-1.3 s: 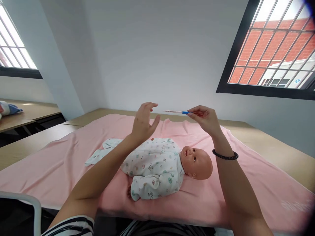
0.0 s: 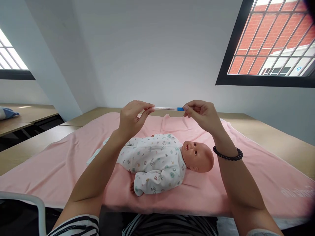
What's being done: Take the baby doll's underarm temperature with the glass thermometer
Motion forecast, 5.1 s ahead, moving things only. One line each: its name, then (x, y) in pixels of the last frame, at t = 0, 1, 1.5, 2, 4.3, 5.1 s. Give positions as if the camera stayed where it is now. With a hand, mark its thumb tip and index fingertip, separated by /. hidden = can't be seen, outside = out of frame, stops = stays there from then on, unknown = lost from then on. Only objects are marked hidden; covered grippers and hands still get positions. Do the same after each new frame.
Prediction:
glass thermometer with blue end: (168, 109) (197, 114) (195, 122) (189, 126) (182, 130) (223, 91)
left hand: (154, 108)/(154, 109) (145, 149)/(147, 145) (143, 151)/(141, 147) (141, 148)/(141, 145) (127, 198)/(149, 187) (115, 80)/(112, 80)
right hand: (183, 108)/(182, 111) (200, 114)/(198, 116) (195, 122)/(196, 122) (192, 125)/(190, 125) (185, 129)/(184, 128) (235, 92)/(229, 94)

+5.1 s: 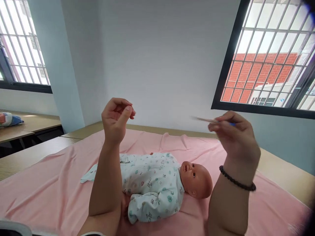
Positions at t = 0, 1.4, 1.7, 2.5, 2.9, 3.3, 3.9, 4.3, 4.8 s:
glass thermometer with blue end: (213, 121) (187, 120) (182, 120) (177, 119) (174, 118) stops
left hand: (131, 107)/(129, 107) (155, 118)/(151, 115) (163, 121)/(161, 114) (160, 121)/(157, 120) (158, 119)/(155, 118) (157, 118)/(155, 120) stops
right hand: (221, 123)/(218, 123) (188, 121)/(189, 121) (187, 121)/(186, 120) (192, 120)/(195, 118) (194, 119)/(197, 119) (194, 118)/(196, 122) (192, 119)/(195, 121) stops

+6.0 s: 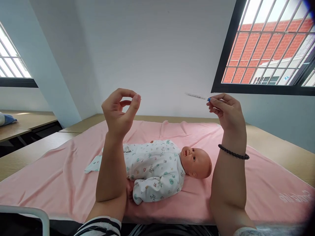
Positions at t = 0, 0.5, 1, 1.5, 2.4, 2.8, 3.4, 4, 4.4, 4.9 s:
glass thermometer with blue end: (202, 98) (192, 100) (201, 101) (250, 85) (176, 104) (174, 104) (170, 103) (170, 103) stops
left hand: (141, 96)/(139, 100) (145, 98)/(142, 100) (148, 100)/(144, 100) (148, 100)/(144, 100) (153, 102)/(149, 99) (155, 105)/(153, 102) (153, 103)/(151, 103) (153, 103)/(149, 104) (153, 105)/(150, 104) (155, 108)/(150, 105)
right hand: (213, 99)/(216, 100) (202, 100)/(203, 101) (205, 101)/(204, 101) (223, 91)/(212, 97) (185, 105)/(186, 104) (183, 106)/(184, 104) (189, 102)/(190, 104) (189, 101)/(189, 106) (185, 107)/(187, 105) (185, 110)/(187, 106)

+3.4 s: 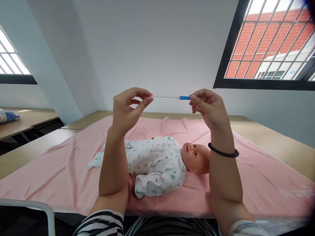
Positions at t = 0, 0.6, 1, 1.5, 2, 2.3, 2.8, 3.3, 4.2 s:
glass thermometer with blue end: (171, 98) (171, 98) (170, 99) (170, 101) (179, 118) (182, 138) (182, 140) stops
left hand: (154, 99)/(151, 98) (154, 98)/(150, 100) (154, 100)/(151, 99) (156, 103)/(151, 100) (168, 119)/(169, 116) (177, 148)/(175, 147) (178, 150)/(176, 151) (174, 150)/(175, 149) (171, 147)/(171, 147)
right hand: (191, 97)/(192, 99) (191, 96)/(191, 102) (187, 102)/(189, 101) (187, 105)/(189, 101) (189, 121)/(191, 121) (188, 138)/(191, 138) (181, 139)/(182, 137) (177, 147)/(177, 150) (180, 146)/(177, 145)

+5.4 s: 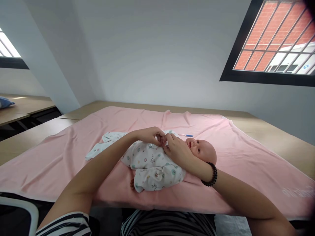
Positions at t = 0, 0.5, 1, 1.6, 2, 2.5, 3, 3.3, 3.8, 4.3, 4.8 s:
glass thermometer with blue end: (184, 135) (184, 135) (184, 135) (184, 135) (184, 135) (184, 135) (184, 135) (184, 135) (184, 135) (186, 129) (175, 135)
left hand: (162, 148)/(164, 147) (149, 146)/(151, 145) (148, 144)/(155, 144) (144, 147)/(144, 148) (135, 163)/(137, 171) (141, 146)/(142, 146) (139, 144)/(137, 149) (145, 125)/(147, 126) (156, 129)/(155, 129) (165, 131)/(163, 133) (164, 129)/(163, 131)

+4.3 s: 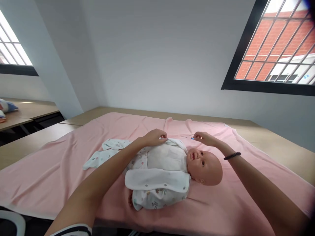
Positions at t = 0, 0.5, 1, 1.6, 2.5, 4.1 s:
glass thermometer with blue end: (189, 138) (178, 145) (171, 144) hidden hidden hidden
left hand: (168, 140)/(166, 142) (166, 138)/(165, 139) (167, 137)/(166, 139) (166, 136)/(165, 138) (159, 137)/(157, 139) unknown
right hand: (193, 139)/(195, 140) (187, 145)/(190, 145) (177, 145)/(176, 146) (178, 147)/(175, 150) (181, 142)/(179, 141) (191, 182)/(182, 184)

